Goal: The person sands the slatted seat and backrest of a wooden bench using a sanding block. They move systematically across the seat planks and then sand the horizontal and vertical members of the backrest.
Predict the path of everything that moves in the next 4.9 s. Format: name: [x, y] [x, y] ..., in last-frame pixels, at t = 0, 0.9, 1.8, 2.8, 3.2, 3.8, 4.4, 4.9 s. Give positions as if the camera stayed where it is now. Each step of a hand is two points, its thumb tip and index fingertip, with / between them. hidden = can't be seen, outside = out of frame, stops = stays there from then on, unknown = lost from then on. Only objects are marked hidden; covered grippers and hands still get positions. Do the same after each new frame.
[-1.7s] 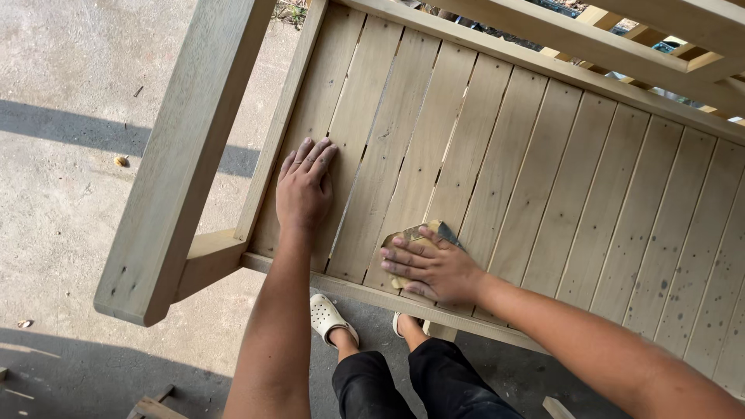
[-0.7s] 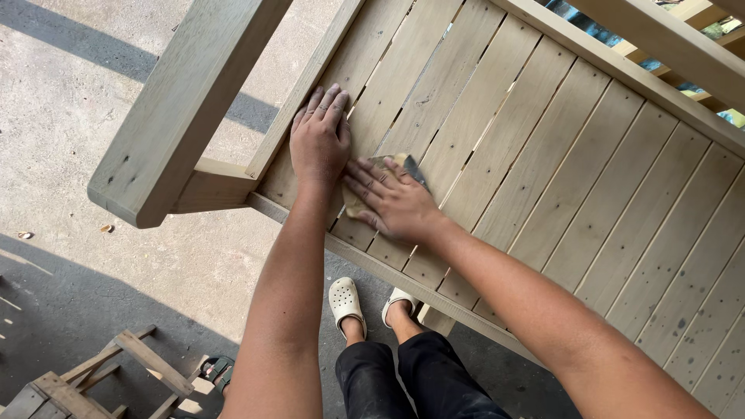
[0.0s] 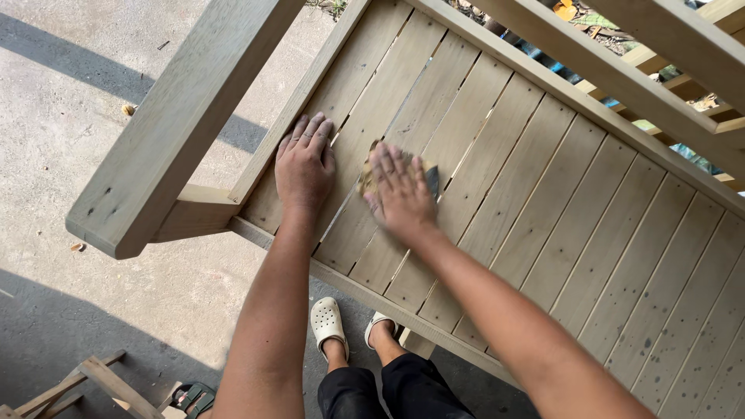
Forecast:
brown sandpaper sheet: [398, 178] [399, 145] [381, 155] [350, 171] [296, 179] [316, 147] [281, 191] [296, 193]
left hand: [327, 143]/[328, 122] [329, 149]/[330, 126] [316, 140]/[312, 122] [394, 157]/[381, 129] [347, 156]/[306, 127] [344, 131]/[325, 106] [328, 162]/[328, 145] [345, 178]/[323, 163]
right hand: [366, 188]/[375, 147] [361, 172]/[364, 131] [454, 152]/[476, 118] [463, 172]/[492, 147] [464, 172]/[492, 148] [465, 172]/[493, 147] [473, 170]/[500, 147] [418, 130]/[443, 101]

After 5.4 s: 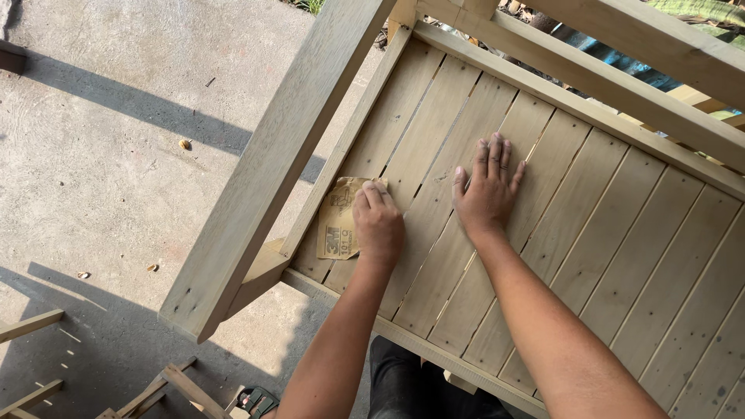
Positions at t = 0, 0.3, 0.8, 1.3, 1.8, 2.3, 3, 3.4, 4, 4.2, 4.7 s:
brown sandpaper sheet: [347, 216] [363, 193] [361, 189] [360, 188] [324, 252] [407, 97] [407, 93] [364, 177] [382, 212] [407, 121] [403, 118]
left hand: [385, 200]/[374, 182] [397, 177]/[386, 159] [394, 173]/[385, 159] [398, 170]/[389, 152] [365, 246]/[356, 220] [455, 90]/[449, 63] [447, 95]/[451, 66] [402, 194]/[403, 168] [411, 241]/[418, 231] [442, 133]/[452, 109] [442, 119]/[444, 87]
right hand: [460, 170]/[485, 141] [459, 173]/[485, 142] [459, 172]/[485, 141] [459, 172]/[485, 141] [460, 170]/[484, 140] [460, 177]/[487, 147] [457, 180]/[484, 150] [453, 179]/[478, 150] [494, 196]/[514, 164] stops

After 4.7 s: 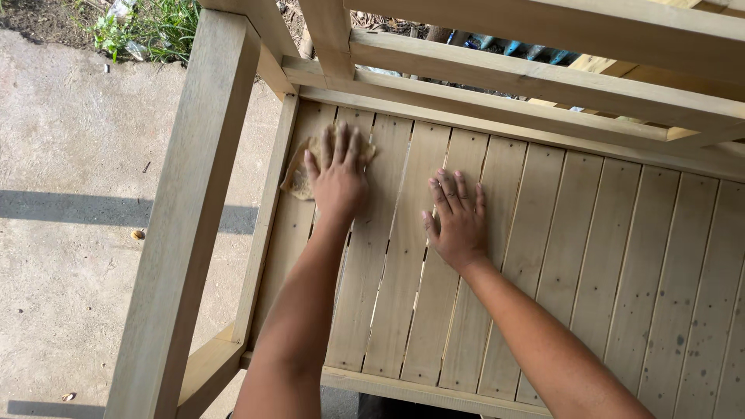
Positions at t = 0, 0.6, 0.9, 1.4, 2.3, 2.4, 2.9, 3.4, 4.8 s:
brown sandpaper sheet: [325, 165] [328, 155] [326, 161] [344, 186] [373, 208] [383, 162] [395, 155] [397, 147] [447, 245]
left hand: [362, 156]/[355, 126] [363, 145]/[332, 120] [361, 148]/[332, 123] [388, 189]/[382, 162] [409, 222]/[414, 198] [421, 175]/[425, 151] [438, 170]/[441, 140] [444, 164]/[447, 137] [495, 264]/[490, 227]
right hand: [426, 214]/[435, 180] [424, 214]/[433, 180] [424, 214]/[432, 179] [424, 216]/[432, 181] [431, 210]/[445, 176] [433, 209]/[449, 176] [443, 204]/[452, 173] [477, 208]/[487, 177] [500, 225]/[508, 199]

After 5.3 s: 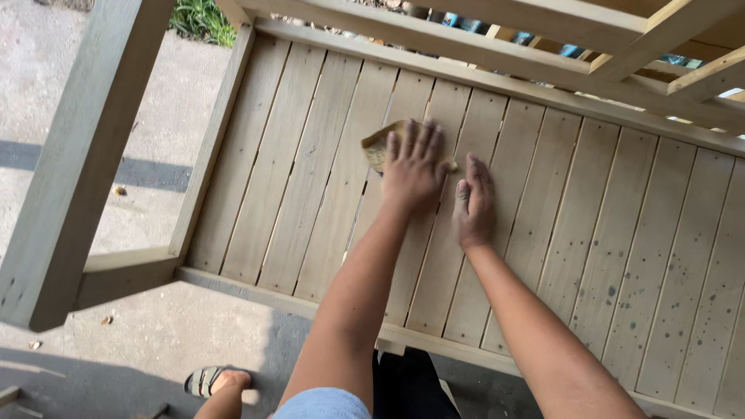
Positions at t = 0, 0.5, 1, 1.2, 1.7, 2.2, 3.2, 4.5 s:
brown sandpaper sheet: [402, 148] [357, 237] [339, 282] [243, 256] [255, 260] [251, 262] [321, 288] [279, 266]
left hand: [444, 160]/[435, 125] [389, 261]/[391, 226] [353, 301]/[361, 271] [282, 268]/[278, 239] [292, 274]/[290, 246] [287, 276]/[287, 251] [346, 291]/[339, 268] [306, 259]/[295, 241]
right hand: [463, 180]/[471, 156] [454, 250]/[467, 221] [388, 305]/[405, 261] [369, 309]/[385, 259] [372, 326]/[390, 260] [366, 328]/[385, 263] [441, 328]/[413, 280] [438, 324]/[419, 277]

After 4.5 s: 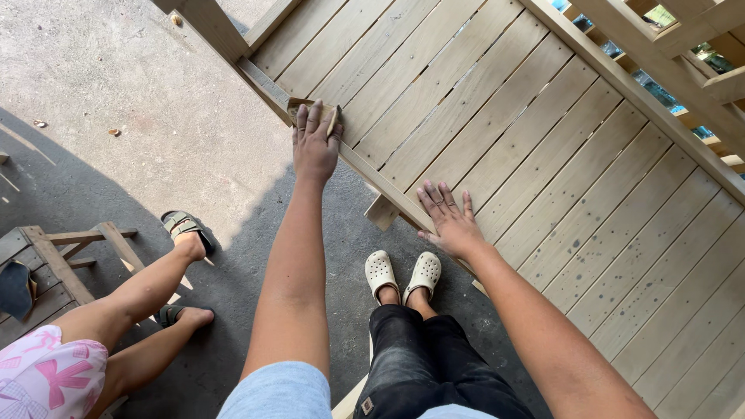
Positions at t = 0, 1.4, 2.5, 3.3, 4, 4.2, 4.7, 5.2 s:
brown sandpaper sheet: [314, 118] [467, 252] [464, 260] [440, 230] [477, 265] [461, 249] [432, 226] [415, 215]
left hand: [340, 122]/[336, 105] [486, 268]/[483, 242] [486, 254]/[466, 235] [458, 234]/[420, 228] [485, 267]/[453, 257] [479, 260]/[448, 251] [452, 240]/[431, 229] [427, 219]/[412, 211]
right hand: [418, 236]/[421, 190] [517, 321]/[522, 286] [539, 278]/[583, 254] [503, 253]/[499, 226] stops

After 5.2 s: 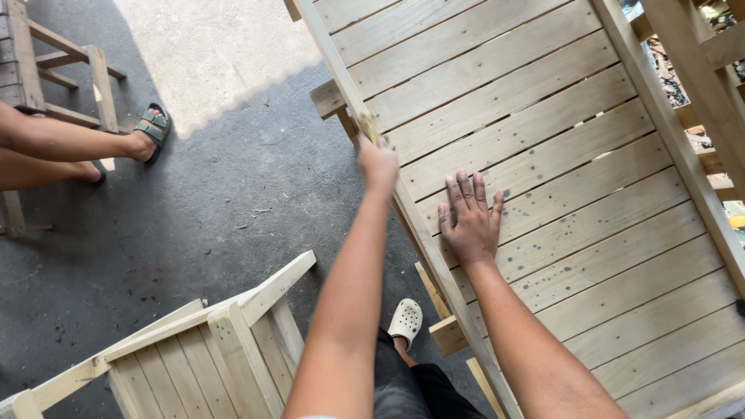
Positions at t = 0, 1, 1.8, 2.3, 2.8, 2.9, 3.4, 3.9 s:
brown sandpaper sheet: [368, 127] [379, 147] [381, 145] [491, 119] [439, 68] [453, 43] [412, 98] [567, 91]
left hand: [378, 135]/[368, 124] [395, 151]/[386, 146] [387, 168]/[400, 137] [497, 151]/[511, 116] [452, 106]/[457, 69] [481, 74]/[480, 37] [435, 119]/[444, 95] [557, 63]/[558, 64]
right hand: [443, 206]/[451, 177] [447, 214]/[454, 185] [455, 212]/[476, 185] [480, 204]/[521, 196] [468, 202]/[512, 194] [466, 202]/[510, 194] [472, 201]/[514, 183] outside

